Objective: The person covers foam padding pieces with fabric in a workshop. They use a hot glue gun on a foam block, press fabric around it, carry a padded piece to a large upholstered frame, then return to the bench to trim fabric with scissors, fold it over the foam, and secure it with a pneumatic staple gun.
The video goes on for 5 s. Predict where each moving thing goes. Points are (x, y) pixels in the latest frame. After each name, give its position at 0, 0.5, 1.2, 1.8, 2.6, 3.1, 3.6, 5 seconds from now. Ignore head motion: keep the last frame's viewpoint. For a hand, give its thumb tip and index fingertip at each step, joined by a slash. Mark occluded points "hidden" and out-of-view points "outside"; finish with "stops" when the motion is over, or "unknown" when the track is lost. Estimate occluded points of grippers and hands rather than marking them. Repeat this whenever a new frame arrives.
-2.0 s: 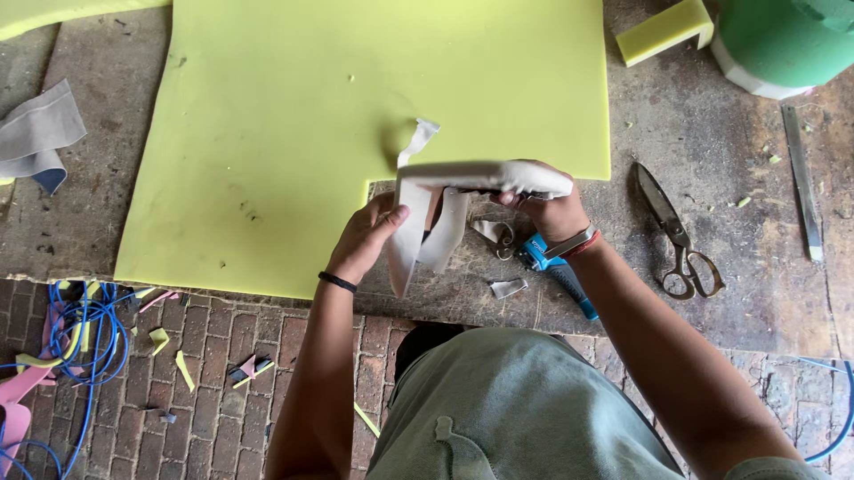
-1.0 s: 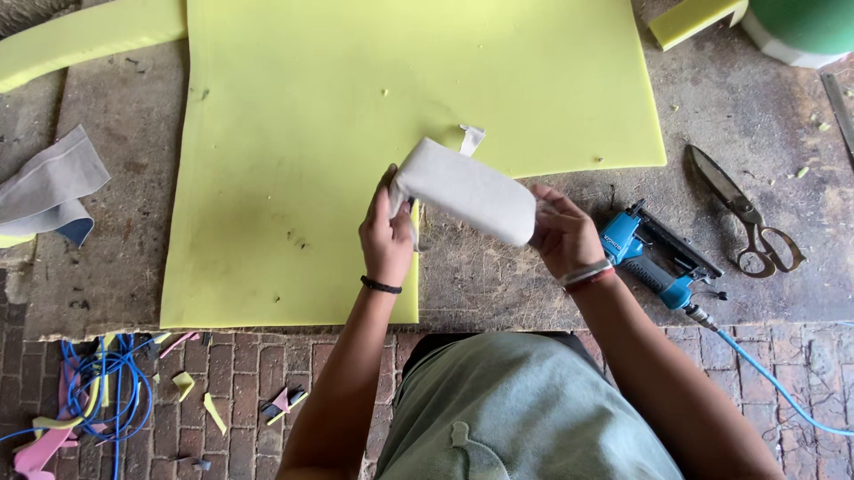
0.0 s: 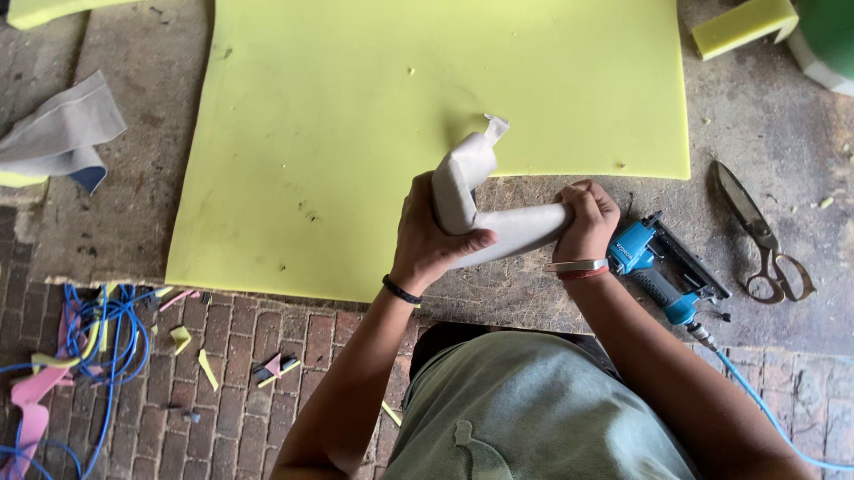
cream upholstered L-shaped pad: (487, 224) (516, 258) outside outside outside outside outside outside
left hand: (491, 241)/(446, 175) (496, 213)/(463, 211) outside outside outside outside outside outside
right hand: (575, 190)/(565, 196) (529, 278)/(522, 256) outside outside outside outside outside outside

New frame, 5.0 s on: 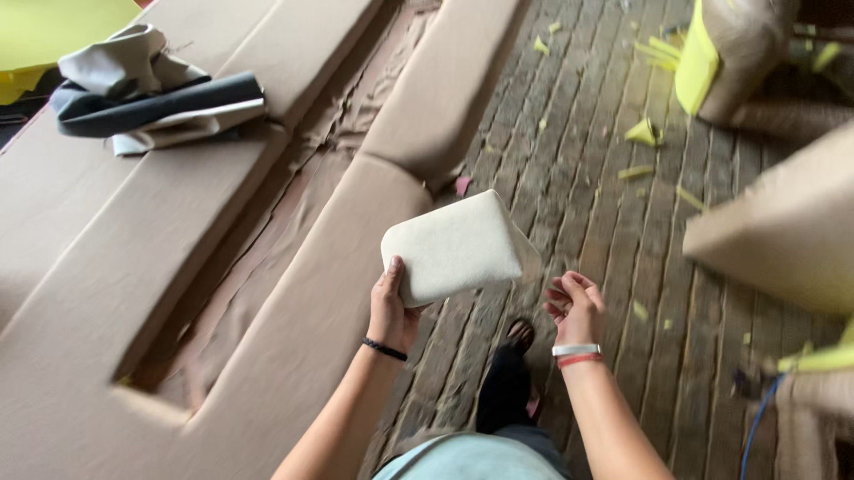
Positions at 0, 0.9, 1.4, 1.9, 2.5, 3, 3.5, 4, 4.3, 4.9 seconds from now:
cream upholstered L-shaped pad: (454, 249) outside outside outside outside outside outside stops
left hand: (394, 258)/(416, 254) outside outside outside outside outside outside outside outside outside
right hand: (570, 279)/(570, 276) outside outside outside outside outside outside outside outside outside

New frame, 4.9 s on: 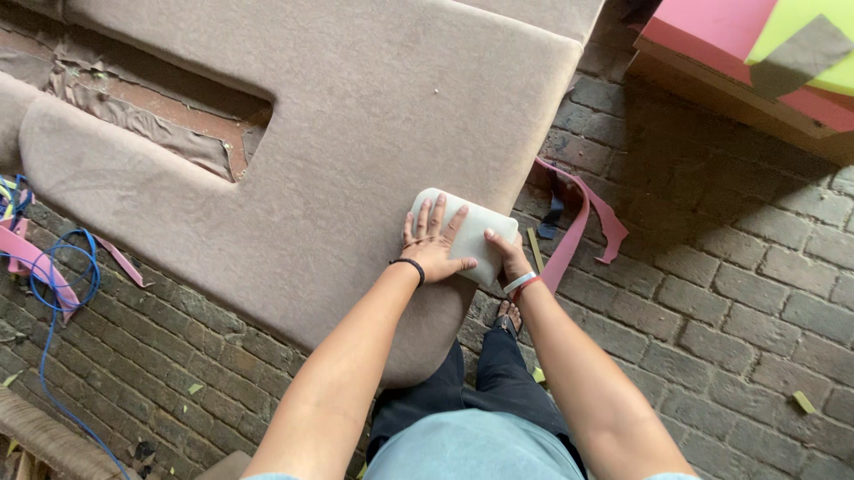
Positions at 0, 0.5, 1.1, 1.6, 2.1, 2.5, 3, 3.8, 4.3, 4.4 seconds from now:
cream upholstered L-shaped pad: (466, 233) (462, 227) (454, 214) (454, 214) hidden hidden hidden hidden hidden hidden
left hand: (481, 266)/(469, 200) (471, 255)/(463, 196) (315, 334)/(305, 321) (149, 405)/(147, 394) (43, 383)/(49, 374) outside outside outside outside outside
right hand: (486, 228)/(482, 218) (476, 219)/(511, 209) (378, 279)/(384, 256) (210, 350)/(214, 326) (137, 295)/(139, 259) (65, 226)/(38, 173) outside outside outside outside

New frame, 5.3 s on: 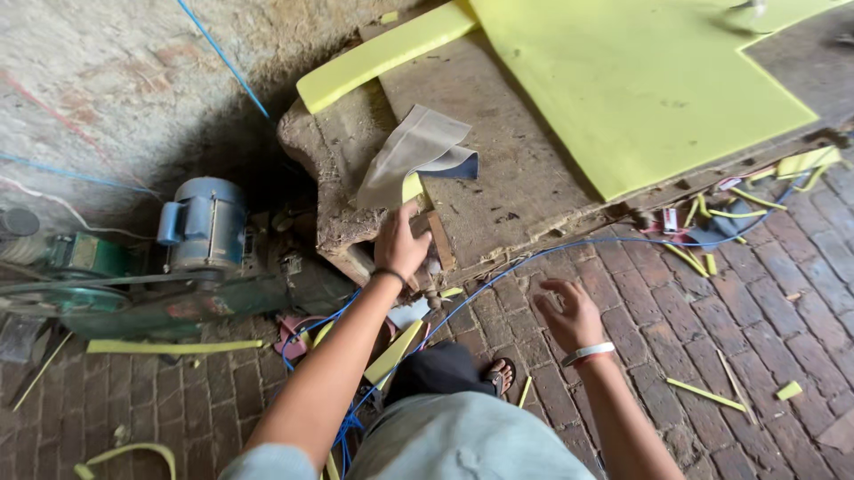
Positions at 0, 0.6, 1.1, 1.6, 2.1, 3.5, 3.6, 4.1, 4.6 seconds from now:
foam-covered wooden L-shaped block: (414, 189) (479, 59) outside outside outside stops
rectangular beige fabric with blue backing: (438, 157) (449, 89) (811, 47) (813, 29) (697, 6) outside outside (813, 36) (819, 65)
crumpled beige fabric with blue backing: (414, 140) (450, 74) (820, 38) (772, 35) (695, 5) outside stops
left hand: (430, 231)/(414, 202) (432, 128)/(411, 113) (769, 86)/(758, 76) (777, 65)/(785, 56) (651, 46)/(648, 31) outside outside (784, 50)/(804, 42) (771, 121)/(779, 111)
right hand: (536, 300)/(543, 285) (640, 206)/(641, 200) (835, 67)/(766, 80) (819, 49)/(773, 70) (740, 91)/(732, 71) (764, 44)/(742, 58) (771, 12)/(728, 55) (823, 57)/(800, 77) outside

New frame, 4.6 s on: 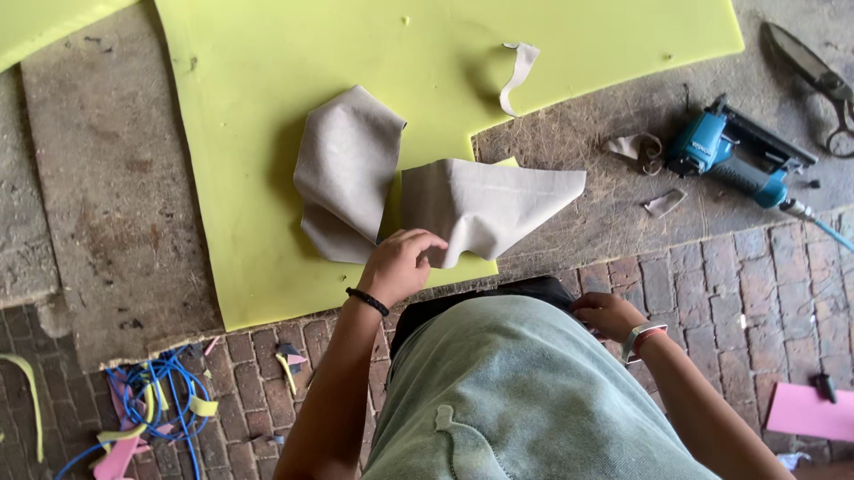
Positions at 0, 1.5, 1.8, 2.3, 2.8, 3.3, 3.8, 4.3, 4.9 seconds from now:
foam-covered wooden L-shaped block: (504, 164) hidden hidden hidden hidden hidden (458, 143) (471, 176) (458, 171)
rectangular beige fabric with blue backing: (487, 204) (411, 168) (431, 194) (439, 187) (452, 184) (451, 181) (452, 132) (451, 151) (447, 154)
left hand: (425, 257)/(440, 244) (310, 215)/(303, 211) (357, 237)/(341, 238) (347, 222)/(344, 234) (431, 203)/(409, 184) (402, 183)/(414, 166) (401, 137)/(438, 116) (426, 159)/(451, 156) (453, 178)/(414, 137)
right hand: (578, 313)/(572, 310) (505, 129)/(510, 128) (504, 151)/(508, 146) (521, 136)/(525, 136) (511, 170)/(509, 153) (494, 153)/(491, 151) (409, 47)/(426, 89) (444, 130)/(437, 144) (443, 192)/(441, 139)

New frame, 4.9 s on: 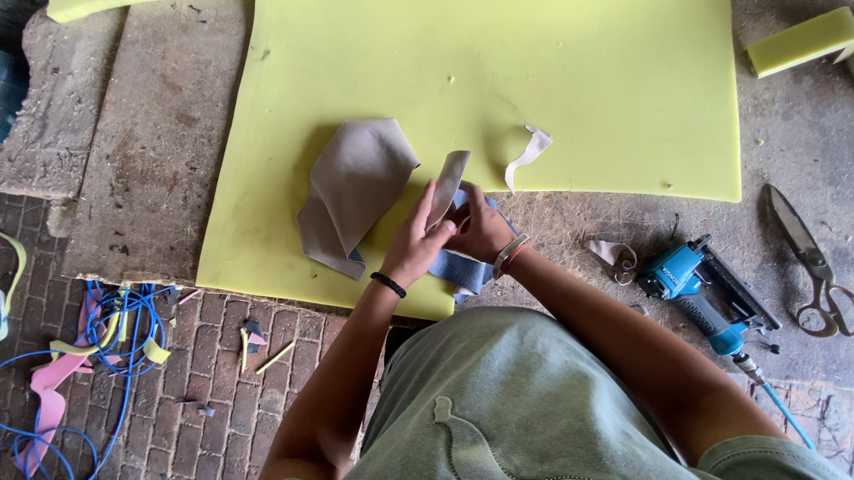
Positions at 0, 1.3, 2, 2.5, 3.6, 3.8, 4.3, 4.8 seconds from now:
foam-covered wooden L-shaped block: (454, 224) (439, 220) (446, 226) (447, 225) hidden hidden (458, 251) (452, 248)
rectangular beige fabric with blue backing: (451, 207) (447, 225) (451, 229) (442, 230) (453, 223) (456, 221) (454, 243) (446, 237)
blue pneumatic staple gun: (703, 291) (703, 291) (703, 291) (703, 291) (703, 291) (703, 291) (735, 324) (595, 291)
left hand: (449, 229)/(429, 182) (431, 217)/(427, 218) (434, 219)/(434, 204) (452, 199)/(462, 218) (437, 205)/(462, 200) (446, 215)/(445, 191) (436, 232)/(424, 202) (424, 234)/(416, 204)
right hand: (437, 237)/(453, 192) (434, 246)/(450, 216) (441, 250)/(457, 217) (435, 250)/(456, 219) (468, 189)/(457, 198) (467, 193)/(456, 199) (620, 276)/(647, 270) (569, 307)/(586, 276)

